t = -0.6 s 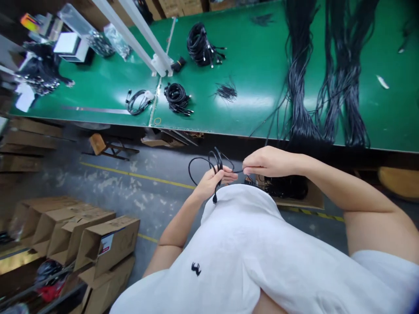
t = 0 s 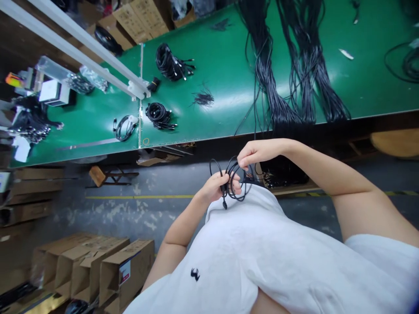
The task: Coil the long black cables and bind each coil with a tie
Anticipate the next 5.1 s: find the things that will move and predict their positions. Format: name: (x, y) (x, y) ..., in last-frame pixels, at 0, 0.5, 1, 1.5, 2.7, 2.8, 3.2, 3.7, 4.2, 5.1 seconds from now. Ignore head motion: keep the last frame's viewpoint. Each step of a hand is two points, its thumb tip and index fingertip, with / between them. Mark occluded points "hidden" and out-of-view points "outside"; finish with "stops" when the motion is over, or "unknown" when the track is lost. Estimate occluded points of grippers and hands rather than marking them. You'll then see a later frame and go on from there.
long black cable: (232, 179) (231, 179) (205, 180) (187, 186) (217, 192) (204, 191) (191, 188) (215, 190) (216, 194) (186, 174)
left hand: (230, 175)/(237, 179) (222, 166)/(227, 171) (182, 173)/(186, 171) (198, 175)/(205, 177) (198, 199)/(208, 203) (182, 193)/(192, 194) (182, 178)/(190, 172) (229, 198)/(230, 205) (214, 204)/(218, 207) (173, 176)/(179, 184)
right hand: (239, 165)/(246, 170) (251, 143)/(252, 148) (263, 142)/(262, 145) (230, 198)/(236, 196) (238, 155)/(244, 157) (248, 141)/(252, 144) (254, 172)/(253, 173) (238, 197)/(236, 199) (213, 190)/(211, 189) (190, 164)/(196, 164)

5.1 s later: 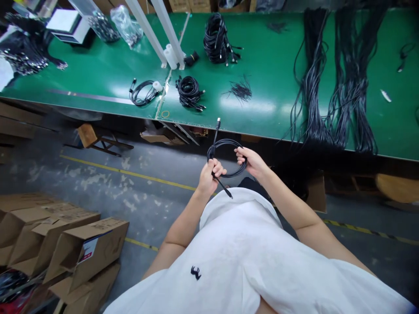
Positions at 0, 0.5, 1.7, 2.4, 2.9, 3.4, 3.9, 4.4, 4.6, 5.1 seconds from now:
long black cable: (227, 158) (232, 147) (226, 101) (204, 107) (206, 111) (210, 117) (210, 105) (225, 88) (222, 110) (221, 98)
left hand: (213, 155)/(216, 166) (220, 137)/(226, 149) (221, 96)/(224, 105) (213, 110)/(213, 116) (214, 107)/(212, 116) (212, 105)/(212, 96) (213, 106)/(210, 91) (222, 104)/(219, 90) (224, 103)/(219, 103) (220, 94)/(221, 96)
right hand: (235, 148)/(236, 151) (221, 138)/(220, 140) (221, 104)/(227, 108) (211, 110)/(213, 117) (213, 111)/(215, 114) (212, 106)/(215, 108) (211, 103)/(212, 105) (222, 101)/(223, 104) (223, 99)/(225, 103) (224, 92)/(225, 98)

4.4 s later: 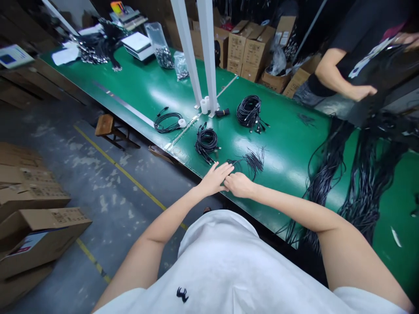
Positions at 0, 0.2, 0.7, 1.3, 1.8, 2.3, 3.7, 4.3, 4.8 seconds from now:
long black cable: (237, 172) (227, 186) (230, 175) (230, 172) (221, 164) (217, 146) (208, 141) stops
long black cable: hidden hidden hidden hidden hidden hidden (277, 221) (240, 275) (191, 259)
black twist tie: hidden hidden (227, 165) (238, 168) (220, 158) (210, 139) hidden hidden hidden
left hand: (228, 187)/(231, 173) (232, 182)/(227, 178) (231, 171)/(232, 171) (237, 171)/(241, 169) (220, 158)/(221, 161) (210, 139)/(213, 137) (252, 252)/(256, 238) (204, 251)/(201, 255) (183, 259)/(186, 255)
right hand: (229, 183)/(229, 183) (232, 179)/(233, 180) (235, 174)/(234, 177) (238, 168)/(237, 175) (220, 161)/(219, 168) (223, 139)/(226, 145) (271, 242)/(263, 249) unknown

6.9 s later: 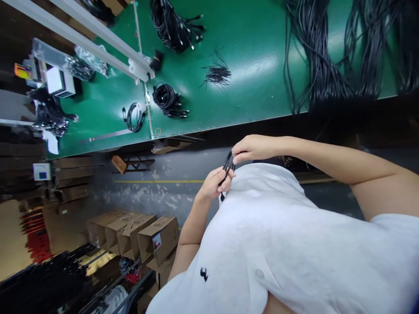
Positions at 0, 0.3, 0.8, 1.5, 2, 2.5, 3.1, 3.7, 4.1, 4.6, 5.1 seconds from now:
long black cable: (228, 167) (197, 169) (236, 167) (201, 169) (210, 160) (237, 169) (232, 164) (155, 181) (198, 175) (203, 176) (220, 173)
left hand: (227, 170)/(233, 175) (175, 168)/(182, 166) (226, 172)/(233, 175) (183, 166)/(185, 156) (224, 164)/(228, 161) (238, 165)/(242, 170) (219, 155)/(220, 165) (132, 186)/(129, 182) (209, 173)/(216, 170) (183, 179)/(186, 169) (228, 178)/(236, 179)
right hand: (233, 160)/(238, 162) (273, 135)/(274, 141) (243, 153)/(243, 157) (272, 141)/(271, 146) (243, 175)/(245, 177) (244, 155)/(247, 158) (246, 143)/(243, 143) (270, 129)/(271, 137) (235, 170)/(235, 173) (269, 123)/(270, 129) (238, 166)/(243, 169)

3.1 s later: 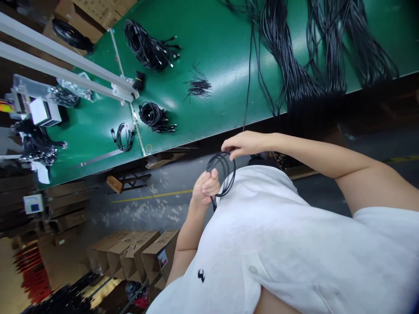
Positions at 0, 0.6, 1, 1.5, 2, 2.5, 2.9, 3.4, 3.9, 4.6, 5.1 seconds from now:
long black cable: (221, 174) (147, 203) (188, 190) (195, 189) (209, 186) (187, 190) (209, 184) (217, 200) (208, 209) (191, 167) (182, 145)
left hand: (207, 167)/(208, 177) (125, 210)/(122, 207) (199, 186)/(207, 182) (175, 197)/(176, 186) (217, 189)/(226, 189) (159, 199)/(162, 187) (221, 185)/(228, 182) (221, 206)/(228, 209) (193, 213)/(202, 212) (173, 170)/(181, 177) (176, 144)/(184, 152)
right hand: (232, 152)/(230, 152) (251, 137)/(255, 143) (220, 183)/(222, 185) (251, 130)/(254, 135) (224, 178)/(231, 178) (258, 135)/(262, 136) (235, 175)/(239, 174) (217, 192)/(219, 191) (205, 203)/(207, 199) (194, 153)/(196, 156) (205, 84)/(208, 86)

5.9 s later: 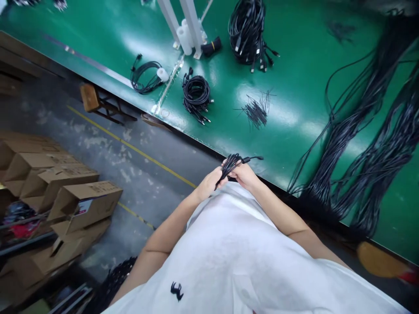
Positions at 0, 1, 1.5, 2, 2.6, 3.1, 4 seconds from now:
long black cable: (230, 166) (211, 188) (221, 175) (222, 154) (235, 157) (241, 152) (204, 89)
black twist tie: (232, 168) hidden hidden (222, 150) (230, 146) (237, 143) hidden
left hand: (224, 169)/(230, 175) (218, 178)/(217, 179) (224, 167)/(225, 156) (227, 157)/(221, 158) (239, 164)/(236, 151) (241, 144)/(241, 147) (185, 85)/(194, 84)
right hand: (224, 167)/(223, 168) (213, 183)/(217, 177) (218, 168)/(224, 162) (227, 148)/(227, 150) (233, 145)/(233, 146) (240, 141)/(239, 143) (211, 73)/(213, 83)

